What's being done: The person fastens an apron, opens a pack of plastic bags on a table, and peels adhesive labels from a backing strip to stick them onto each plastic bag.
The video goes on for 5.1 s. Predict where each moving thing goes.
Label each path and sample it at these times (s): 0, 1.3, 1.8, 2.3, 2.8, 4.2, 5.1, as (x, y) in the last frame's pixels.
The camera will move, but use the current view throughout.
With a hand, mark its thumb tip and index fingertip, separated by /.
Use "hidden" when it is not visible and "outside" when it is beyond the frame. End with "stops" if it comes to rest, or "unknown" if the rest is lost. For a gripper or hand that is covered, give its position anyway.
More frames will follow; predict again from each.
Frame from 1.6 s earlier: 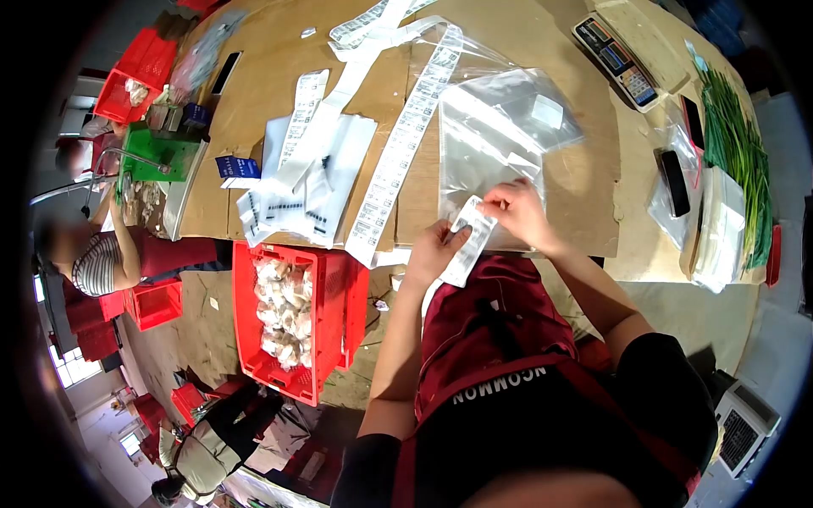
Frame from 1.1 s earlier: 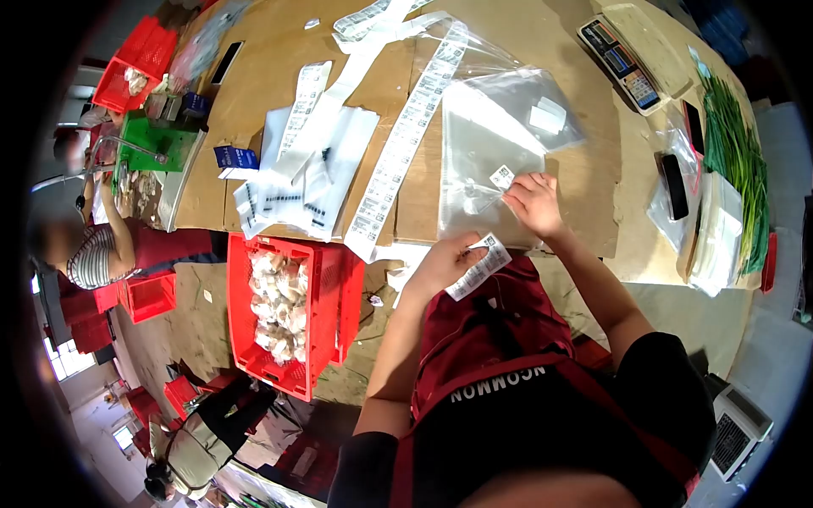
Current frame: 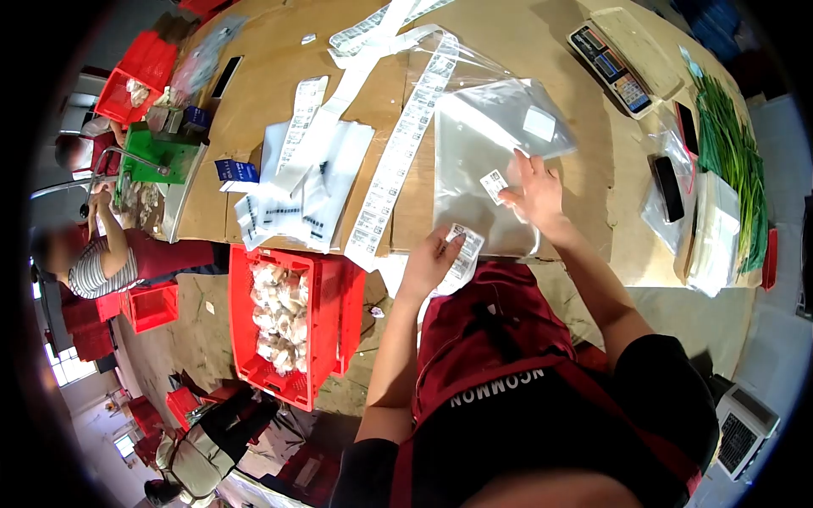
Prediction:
long white label backing strip: (460, 257) (466, 234) (451, 243) (451, 249) (458, 251) (475, 246) (389, 302)
clear plastic bag: (485, 178) (508, 120) (508, 120) (508, 120) hidden hidden hidden
clear plastic bag: hidden (484, 176) (484, 176) (484, 179) (507, 142) (509, 126) (509, 126)
left hand: (461, 242)/(456, 242) (457, 233)/(452, 242) (446, 231)/(445, 241) (446, 241)/(439, 250) (455, 249)/(454, 241) (476, 224)/(474, 223) (418, 429)/(419, 419)
right hand: (505, 196)/(511, 172) (494, 195)/(497, 194) (501, 189)/(509, 177) (499, 212)/(504, 210) (526, 176)/(528, 172) (485, 230)/(485, 224) (587, 378)/(590, 376)

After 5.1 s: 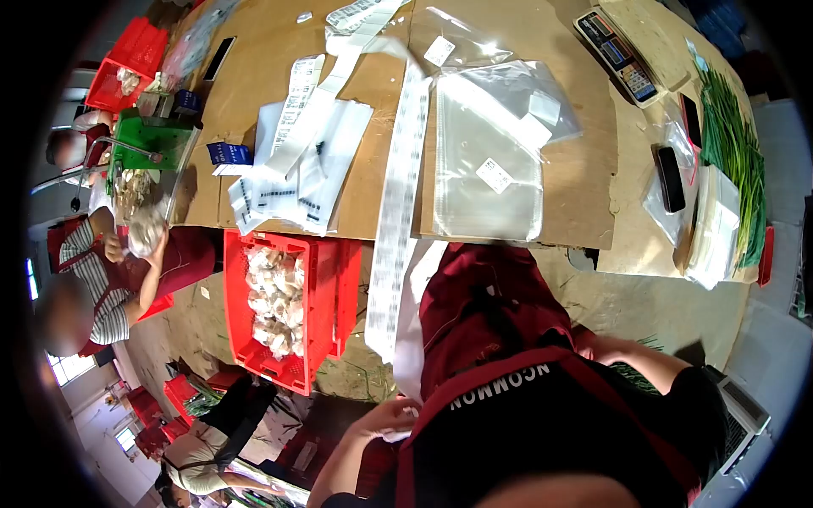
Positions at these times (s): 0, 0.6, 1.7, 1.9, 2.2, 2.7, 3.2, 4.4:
long white label backing strip: (387, 286) (401, 250) (406, 304) (458, 301) (458, 290) (463, 288) (487, 239) (456, 248)
clear plastic bag: (488, 165) (488, 165) (488, 165) (488, 165) (488, 165) (493, 175) (550, 114) (550, 114)
clear plastic bag: hidden hidden hidden hidden hidden hidden (491, 168) (497, 139)
left hand: (418, 415)/(419, 405) (431, 421)/(432, 405) (405, 327)/(402, 319) (464, 282)/(461, 282) (460, 266)/(454, 272) (461, 268)/(456, 274) (482, 243)/(483, 224) (457, 216)/(453, 237)
right hand: (585, 365)/(589, 363) (599, 388)/(601, 390) (538, 336)/(553, 340) (524, 331)/(535, 336) (528, 269)/(532, 267) (518, 193)/(518, 191) (513, 202)/(515, 191) (535, 136)/(528, 136)

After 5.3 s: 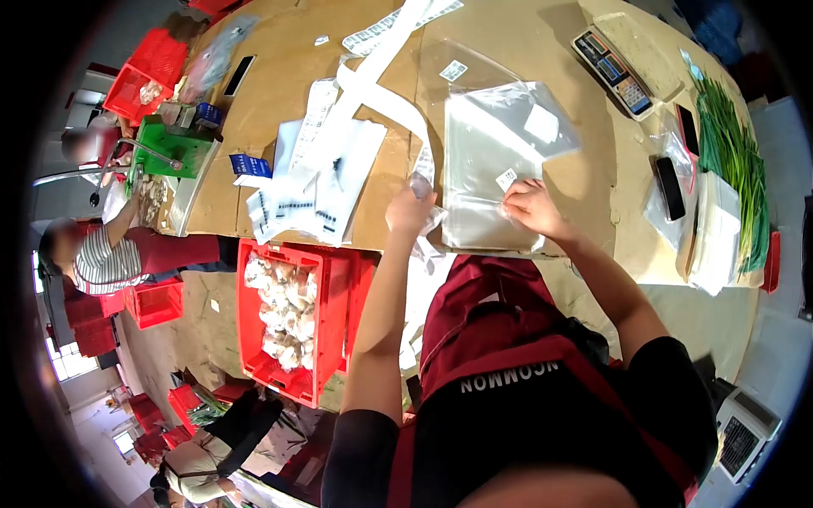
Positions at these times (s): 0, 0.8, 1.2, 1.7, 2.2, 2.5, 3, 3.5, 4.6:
long white label backing strip: (422, 178) (414, 194) (368, 346) (393, 251) (396, 264) (409, 249) (405, 277) (432, 284) (422, 302)
clear plastic bag: (493, 178) (515, 121) stops
left hand: (429, 193)/(410, 186) (413, 233)/(394, 218) (423, 276)/(415, 262) (458, 318)/(445, 305) (421, 389)/(411, 392) (430, 400)/(426, 404) (400, 343)/(396, 346) (425, 277)/(427, 272) (448, 276)/(442, 270)
right hand: (507, 210)/(512, 209) (423, 165)/(424, 148) (413, 354)/(389, 345) (424, 193)/(413, 164) (420, 380)/(413, 364) (413, 227)/(410, 200) (413, 300)/(404, 288) (453, 271)/(445, 264) (494, 199)/(498, 169)

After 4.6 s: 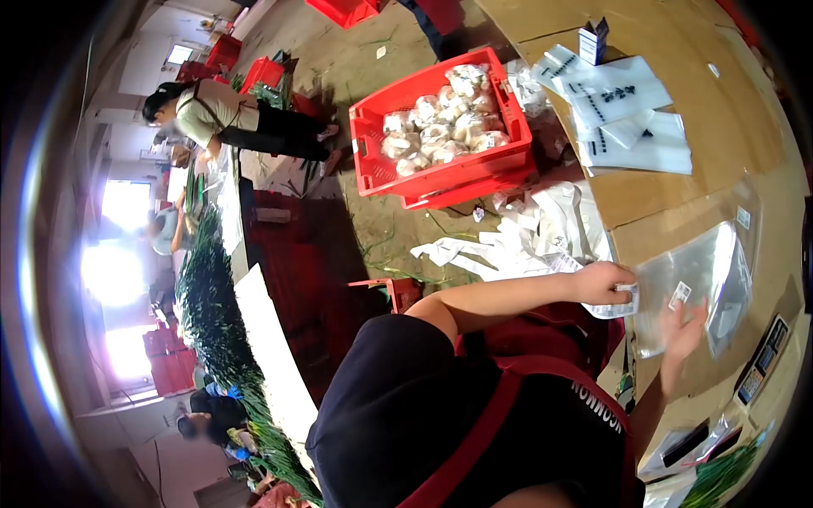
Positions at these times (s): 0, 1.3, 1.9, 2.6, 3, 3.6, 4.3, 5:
long white label backing strip: (591, 282) (621, 312) (619, 312) (626, 312) (647, 311) (634, 298) (633, 302) (642, 303)
clear plastic bag: (680, 290) (688, 289) (693, 288) (689, 290) (735, 299) (735, 299) hidden hidden
clear plastic bag: hidden hidden hidden hidden (697, 292) (697, 292) (737, 301) (737, 297)
left hand: (628, 300)/(628, 290) (625, 304)/(626, 304) (625, 306)/(621, 305) (635, 305)/(632, 301) (650, 308)/(655, 304) (645, 292)/(642, 290) (644, 297)/(644, 296) (644, 297)/(649, 294)
right hand: (678, 304)/(699, 297) (670, 315)/(673, 316) (669, 309)/(675, 312) (668, 312)/(671, 314) (695, 329)/(698, 326) (686, 305)/(699, 309) (722, 326)/(725, 325) (657, 304)/(657, 301)

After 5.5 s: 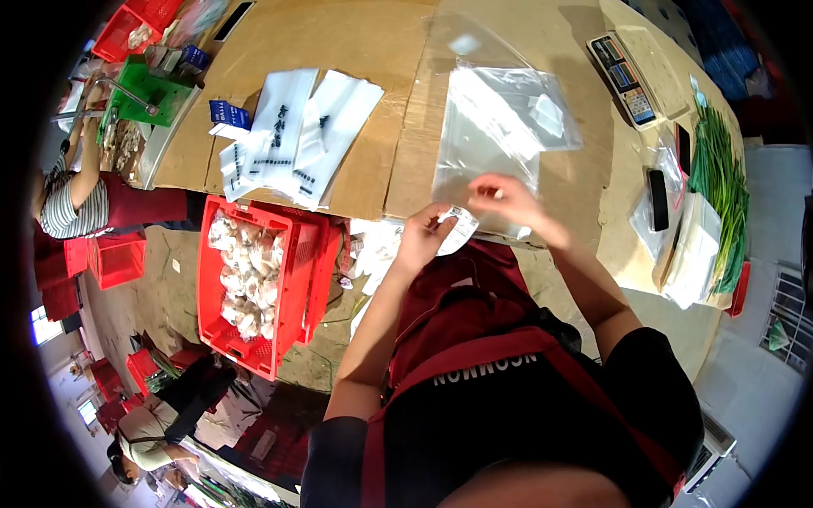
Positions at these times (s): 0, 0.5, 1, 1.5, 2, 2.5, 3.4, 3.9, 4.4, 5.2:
clear plastic bag: (486, 152) (486, 152) (505, 132) (518, 110) (518, 110) hidden hidden hidden hidden hidden
clear plastic bag: hidden hidden hidden (487, 157) (486, 155) (519, 110) (519, 110) hidden hidden hidden
clear plastic bag: hidden hidden hidden hidden hidden (485, 154) (486, 156) (519, 117) (519, 109) hidden
right hand: (475, 200)/(480, 197) (491, 179)/(501, 155) (545, 144)/(546, 141) (476, 201)/(478, 200) (488, 194)/(493, 186) (483, 206)/(485, 202) (486, 194)/(492, 190) (531, 156)/(537, 142) (496, 169)/(508, 161) (514, 179)/(514, 168)

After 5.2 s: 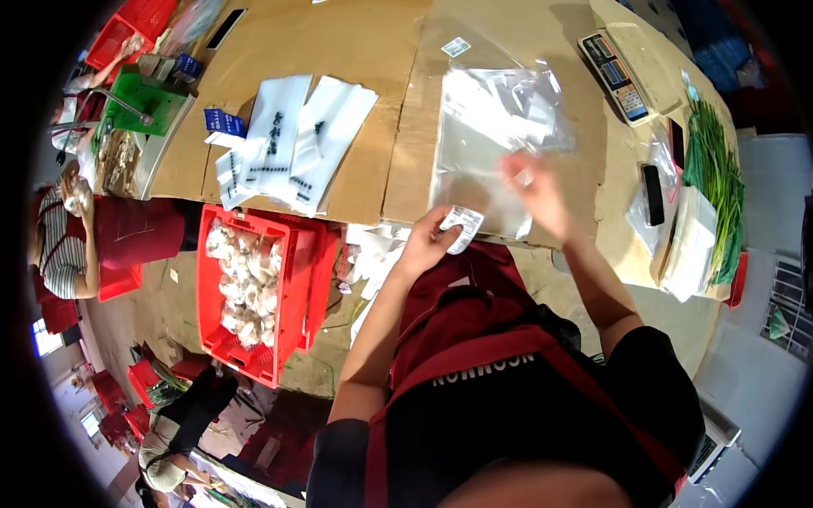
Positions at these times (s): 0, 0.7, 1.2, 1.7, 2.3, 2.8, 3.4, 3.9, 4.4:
long white label backing strip: (461, 230) (444, 235) (452, 248) (446, 253) (442, 236) (447, 234) (447, 237) (463, 223) (449, 225)
clear plastic bag: (480, 163) (480, 163) (480, 159) (480, 160) (509, 111) (509, 111) (509, 111) hidden hidden
clear plastic bag: hidden hidden hidden hidden (479, 163) (479, 163) (483, 157) (512, 109) (512, 109)
left hand: (460, 226)/(461, 214) (444, 224)/(446, 220) (451, 239)/(449, 241) (445, 245)/(443, 247) (445, 228)/(446, 222) (451, 216)/(442, 221) (445, 227)/(445, 227) (465, 213)/(457, 214) (447, 218)/(444, 219)
right hand: (510, 179)/(510, 168) (484, 194)/(492, 183) (482, 195)/(485, 191) (481, 199)/(485, 194) (559, 130)/(556, 121) (482, 186)/(490, 181) (518, 158)/(522, 158) (474, 208)/(475, 207) (493, 194)/(499, 187)

